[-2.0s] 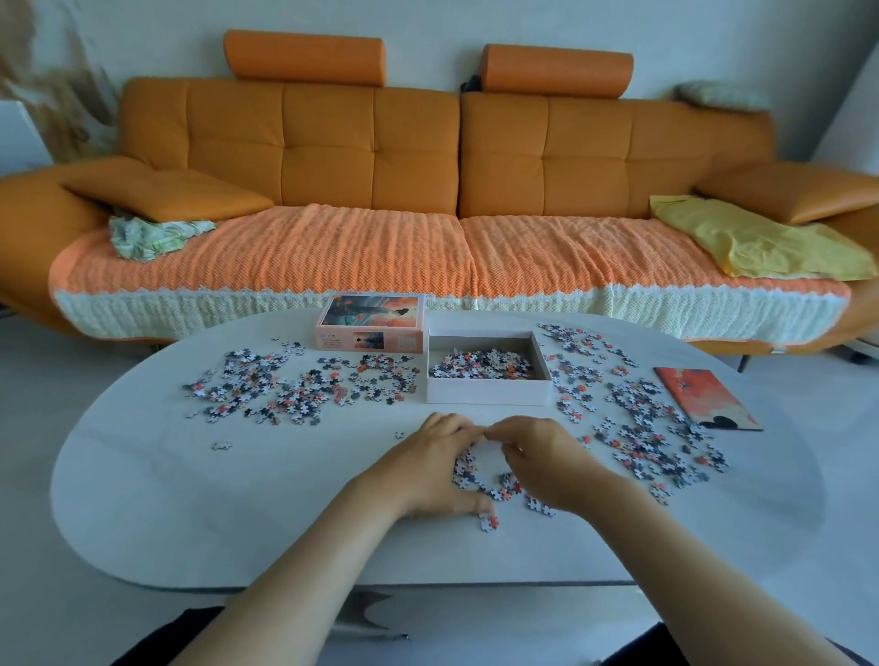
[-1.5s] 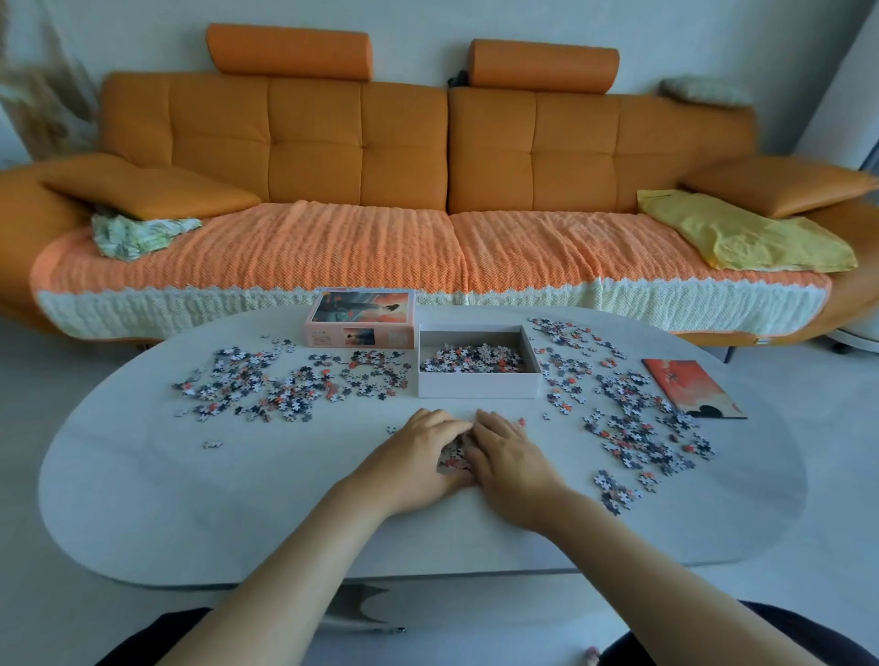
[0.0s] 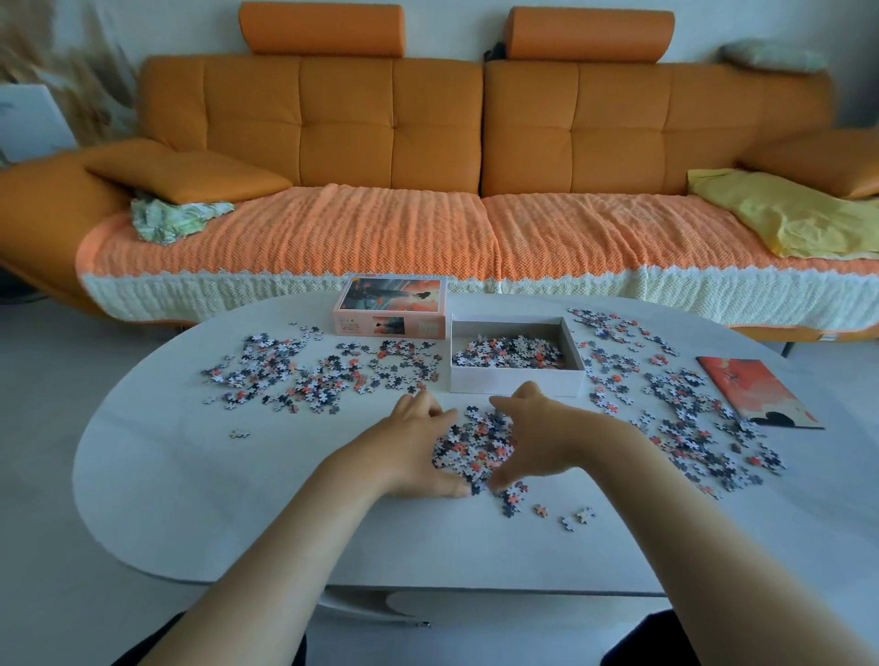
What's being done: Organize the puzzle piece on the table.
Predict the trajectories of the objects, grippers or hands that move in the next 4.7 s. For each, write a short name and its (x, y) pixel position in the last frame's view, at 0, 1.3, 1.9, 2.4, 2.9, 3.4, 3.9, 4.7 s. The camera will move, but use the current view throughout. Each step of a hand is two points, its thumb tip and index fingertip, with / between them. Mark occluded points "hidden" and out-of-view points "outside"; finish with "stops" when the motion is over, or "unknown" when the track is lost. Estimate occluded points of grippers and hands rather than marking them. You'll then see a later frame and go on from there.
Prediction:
bunch of puzzle pieces: (475, 444) (492, 348) hidden hidden hidden hidden hidden hidden
bunch of puzzle pieces: hidden (470, 433) (470, 433) (470, 433) (488, 454) (480, 451) (450, 452) (457, 432)
left hand: (473, 484)/(462, 403) (477, 343)/(490, 338) (483, 374)/(483, 348) (484, 441)/(478, 389) (514, 515)/(486, 406) (493, 469)/(489, 406) (427, 465)/(432, 424) (449, 436)/(459, 423)
right hand: (488, 485)/(490, 405) (491, 345)/(486, 331) (493, 355)/(471, 356) (500, 407)/(467, 395) (526, 436)/(527, 403) (497, 458)/(514, 413) (477, 435)/(463, 395) (464, 441)/(460, 428)

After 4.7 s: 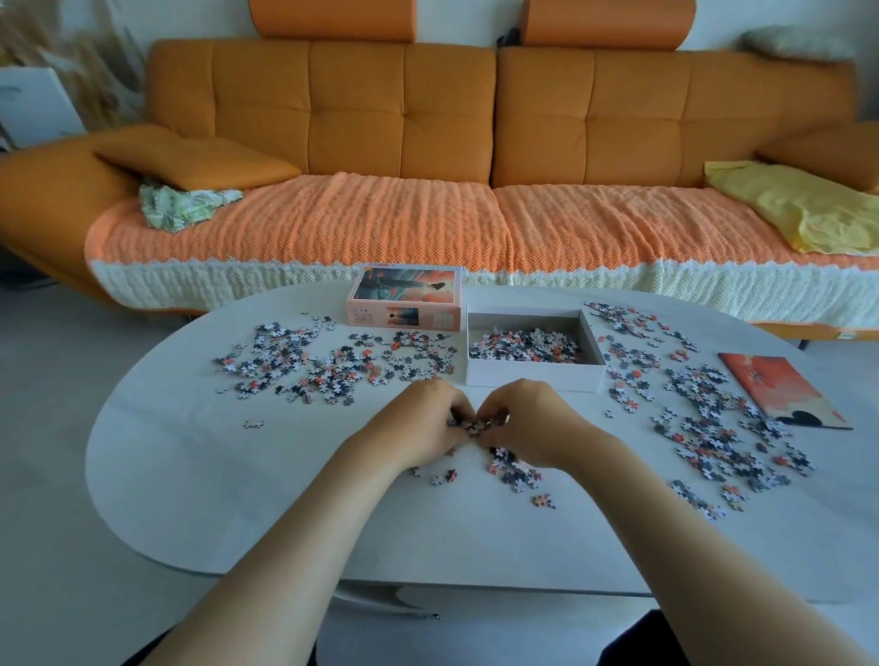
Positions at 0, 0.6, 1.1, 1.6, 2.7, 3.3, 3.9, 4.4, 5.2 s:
bunch of puzzle pieces: (475, 426) (505, 324) hidden hidden hidden hidden hidden hidden hidden
bunch of puzzle pieces: hidden hidden hidden hidden (514, 455) (578, 447) (552, 440) (496, 459) (496, 419)
left hand: (467, 430)/(477, 417) (499, 326)/(505, 313) (496, 344)/(504, 308) (547, 476)/(527, 398) (550, 468)/(510, 391) (571, 438)/(567, 395) (570, 450)/(559, 395) (525, 473)/(510, 389) (492, 433)/(494, 396)
right hand: (482, 436)/(478, 422) (512, 331)/(505, 325) (521, 350)/(498, 358) (578, 410)/(560, 388) (575, 426)/(591, 393) (594, 414)/(594, 396) (572, 434)/(573, 396) (501, 433)/(497, 401) (497, 430)/(497, 396)

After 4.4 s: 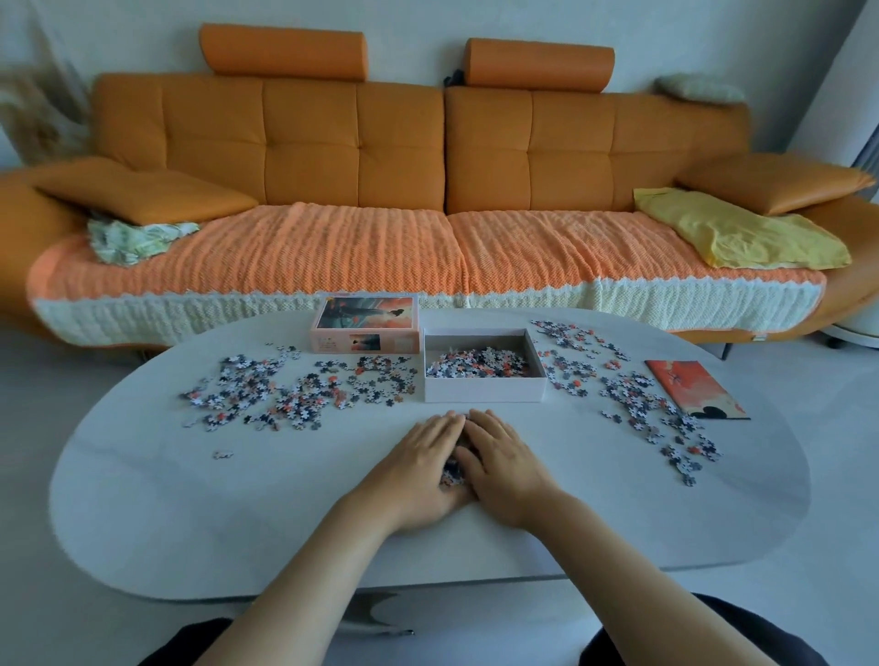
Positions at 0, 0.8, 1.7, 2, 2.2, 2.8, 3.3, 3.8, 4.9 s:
bunch of puzzle pieces: (455, 468) (454, 432) (457, 364) (462, 356) (463, 359) hidden hidden hidden hidden
left hand: (480, 478)/(464, 404) (450, 444)/(451, 411) (445, 365)/(452, 356) (451, 351)/(458, 341) (451, 358)/(456, 350) (443, 382)/(452, 369) (439, 429)/(455, 412) (445, 475)/(437, 411) (445, 447)/(448, 427)
right hand: (457, 444)/(454, 416) (454, 442)/(454, 411) (473, 380)/(472, 378) (473, 353)/(465, 342) (478, 348)/(471, 351) (486, 379)/(467, 370) (470, 426)/(444, 418) (451, 463)/(456, 412) (449, 441)/(451, 423)

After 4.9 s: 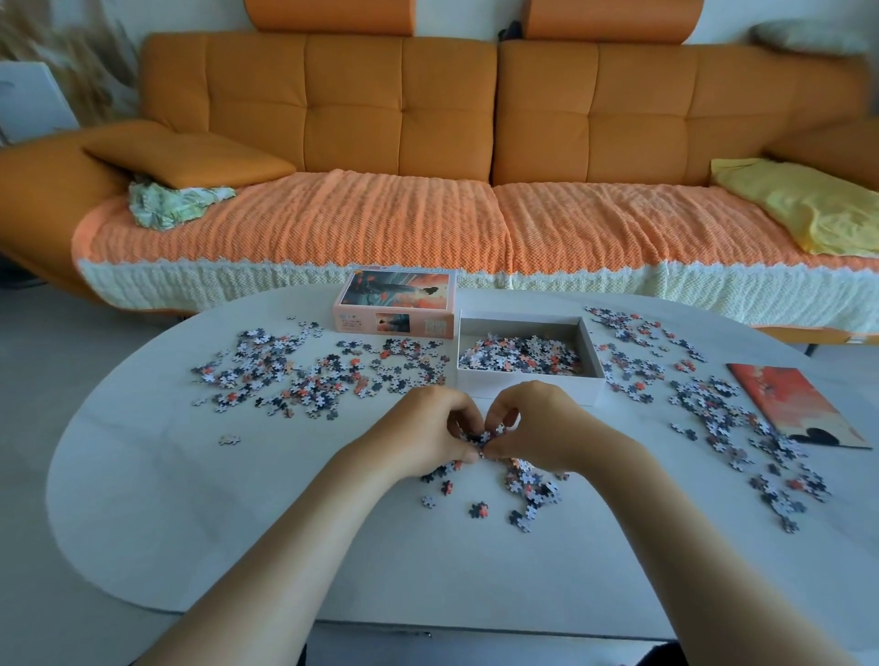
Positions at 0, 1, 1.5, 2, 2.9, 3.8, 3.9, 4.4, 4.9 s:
bunch of puzzle pieces: (483, 435) (497, 348) hidden hidden hidden hidden hidden hidden hidden
bunch of puzzle pieces: hidden (496, 466) (496, 466) (496, 466) (517, 479) (479, 458) (478, 458) (488, 462) (477, 455)
left hand: (478, 455)/(482, 431) (481, 345)/(488, 329) (477, 343)/(480, 337) (504, 374)/(501, 361) (537, 544)/(513, 421) (438, 468)/(448, 436) (446, 463)/(457, 435) (475, 438)/(477, 417) (494, 476)/(471, 417)
right hand: (483, 448)/(486, 426) (501, 368)/(488, 366) (489, 378)/(489, 352) (510, 376)/(513, 362) (541, 492)/(524, 469) (547, 442)/(517, 435) (534, 438)/(502, 435) (522, 434)/(493, 434) (499, 475)/(482, 432)

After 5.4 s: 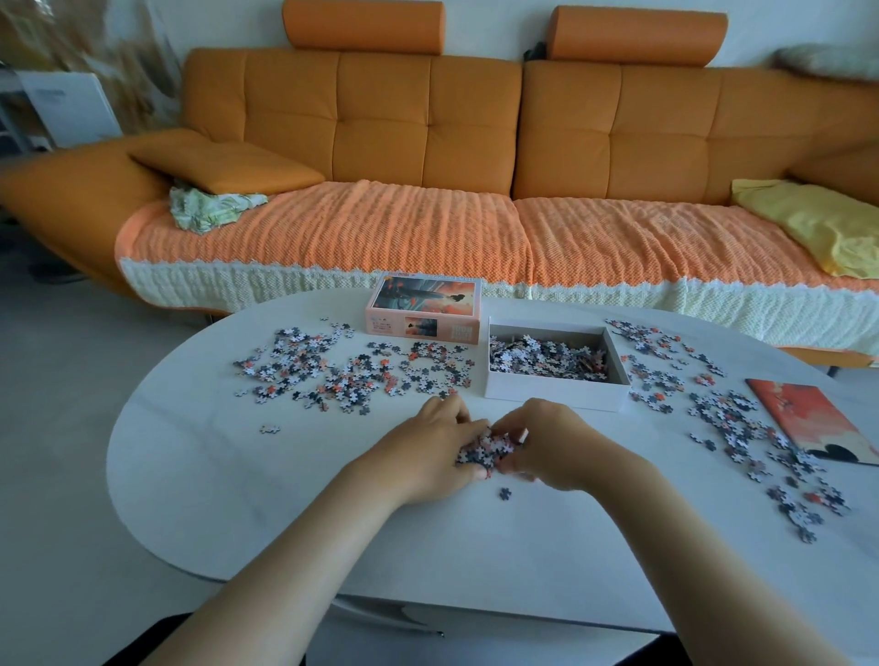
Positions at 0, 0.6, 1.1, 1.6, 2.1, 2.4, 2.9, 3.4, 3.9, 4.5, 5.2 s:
bunch of puzzle pieces: (488, 449) (497, 429) (531, 338) (523, 351) hidden hidden hidden hidden hidden hidden hidden
bunch of puzzle pieces: hidden hidden (484, 448) (484, 448) (484, 448) (484, 448) (497, 450) (485, 446) (483, 438) (479, 441) (521, 350)
left hand: (490, 465)/(492, 422) (488, 435)/(495, 422) (517, 341)/(534, 331) (489, 343)/(527, 308) (510, 375)/(521, 355) (507, 416)/(495, 388) (507, 456)/(497, 416) (467, 450)/(475, 411) (483, 453)/(494, 426) (481, 449)/(481, 434) (516, 360)/(523, 345)
right hand: (499, 467)/(494, 450) (504, 443)/(506, 428) (534, 346)/(535, 336) (551, 354)/(523, 350) (532, 372)/(526, 378) (542, 370)/(510, 364) (535, 431)/(497, 427) (508, 453)/(498, 425) (490, 460)/(496, 438) (495, 450)/(487, 445) (529, 356)/(521, 347)

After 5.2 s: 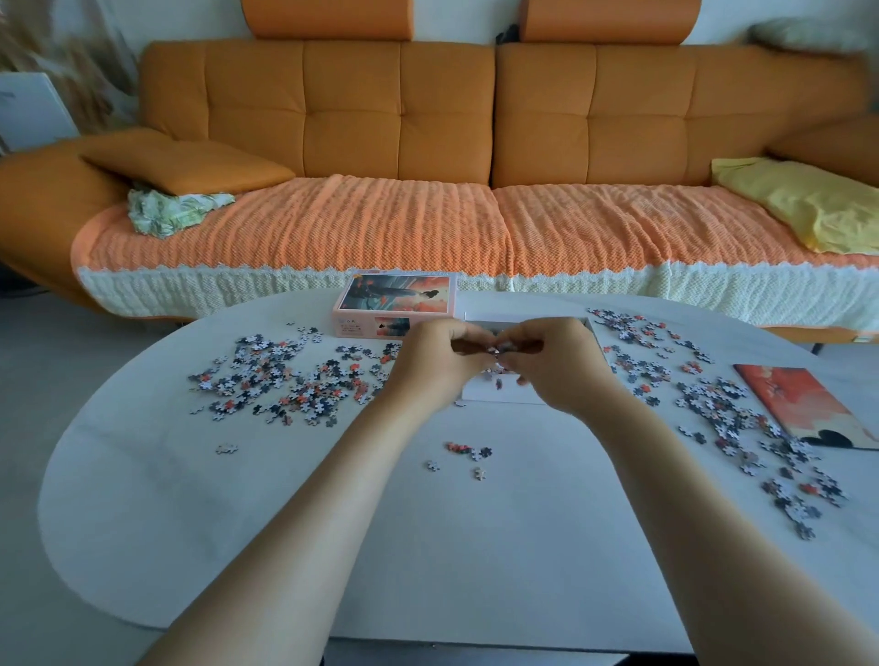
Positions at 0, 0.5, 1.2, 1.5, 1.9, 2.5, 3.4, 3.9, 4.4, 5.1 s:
small bunch of puzzle pieces: (464, 455) (464, 455) (464, 455) (462, 459) (457, 460) (453, 457) (495, 354) (504, 353) hidden hidden
orange puzzle piece: hidden hidden hidden hidden hidden hidden (463, 461) (463, 461) (463, 463) (483, 436)
left hand: (491, 360)/(498, 343) (476, 354)/(485, 343) (445, 425)/(465, 411) (439, 439)/(463, 434) (442, 460)/(456, 443) (452, 461)/(459, 453) (486, 358)/(488, 353) (489, 355)/(492, 350) (474, 465)/(476, 444) (483, 436)/(486, 426)
right hand: (505, 355)/(496, 346) (525, 358)/(504, 356) (512, 429)/(482, 430) (498, 436)/(468, 437) (472, 468)/(467, 445) (455, 463)/(460, 456) (515, 358)/(502, 356) (525, 356)/(516, 363) (515, 426)/(506, 429) (506, 447)/(505, 447)

